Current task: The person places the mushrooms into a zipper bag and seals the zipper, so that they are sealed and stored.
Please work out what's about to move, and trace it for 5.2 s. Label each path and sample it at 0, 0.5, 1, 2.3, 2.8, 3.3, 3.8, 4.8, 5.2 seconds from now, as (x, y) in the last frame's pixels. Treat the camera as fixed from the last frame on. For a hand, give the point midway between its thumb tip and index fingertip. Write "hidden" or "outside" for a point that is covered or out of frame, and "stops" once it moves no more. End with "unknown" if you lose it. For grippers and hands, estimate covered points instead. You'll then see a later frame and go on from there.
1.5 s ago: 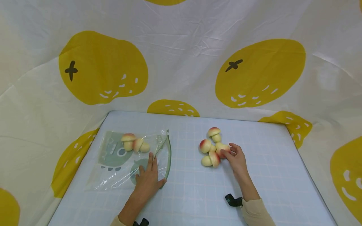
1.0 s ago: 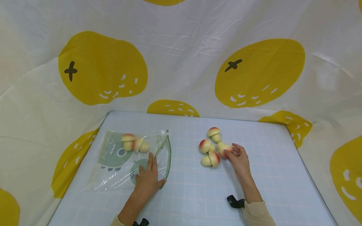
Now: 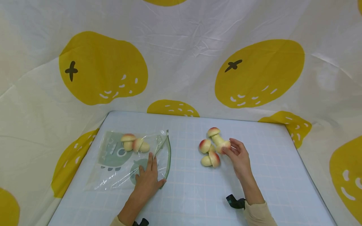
red-capped cream toy mushroom: (223, 145) (209, 146) (198, 146) (172, 151) (166, 153) (164, 153) (162, 152) (156, 145) (150, 143)
right hand: (227, 145) (214, 146) (201, 146) (173, 150) (166, 150) (162, 150) (161, 148) stops

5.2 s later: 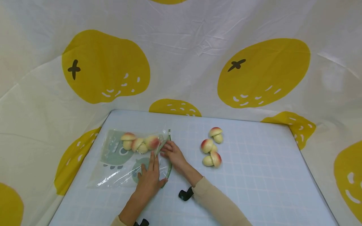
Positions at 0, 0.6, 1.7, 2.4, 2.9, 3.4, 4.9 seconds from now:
right hand: (162, 147) (155, 147) (171, 147) (181, 146) (192, 146) (203, 145) (218, 155)

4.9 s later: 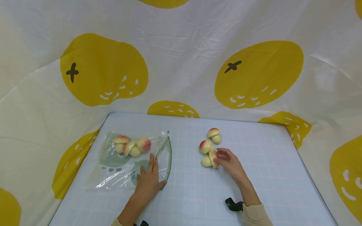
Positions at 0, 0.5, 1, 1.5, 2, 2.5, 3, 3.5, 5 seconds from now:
red-capped cream toy mushroom: (210, 161) (210, 161) (210, 161) (211, 161) (210, 161) (200, 160) (187, 159) (178, 153) (164, 152)
right hand: (216, 155) (215, 157) (214, 157) (214, 157) (213, 158) (204, 158) (190, 156) (181, 151) (163, 150)

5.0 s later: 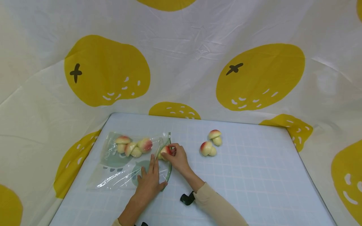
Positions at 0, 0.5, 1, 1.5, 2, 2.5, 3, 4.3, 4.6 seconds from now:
red-capped cream toy mushroom: (165, 153) (157, 149) (149, 148) (143, 149) stops
right hand: (164, 151) (164, 150) (162, 150) (155, 150) (154, 151) (166, 152) (176, 152) (214, 144) (223, 137)

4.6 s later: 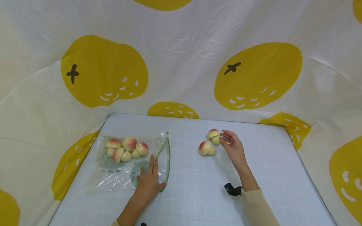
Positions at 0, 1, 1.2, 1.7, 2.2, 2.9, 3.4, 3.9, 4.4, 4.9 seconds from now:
red-capped cream toy mushroom: (214, 136) (214, 136) (214, 136) (215, 135) (217, 134) (216, 134) (209, 137) (195, 141) (184, 144) (175, 149)
right hand: (221, 136) (217, 135) (217, 136) (218, 135) (220, 134) (218, 135) (211, 138) (197, 142) (186, 145) (177, 150)

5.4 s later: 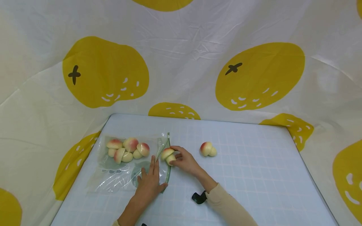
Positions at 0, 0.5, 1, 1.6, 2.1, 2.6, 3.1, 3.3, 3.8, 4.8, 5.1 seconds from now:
red-capped cream toy mushroom: (169, 156) (166, 155) (164, 152) (157, 147) (154, 144) stops
right hand: (169, 156) (165, 155) (165, 152) (163, 151) (160, 151) (162, 152) (169, 152) (172, 151) (181, 148) (212, 142) (215, 143)

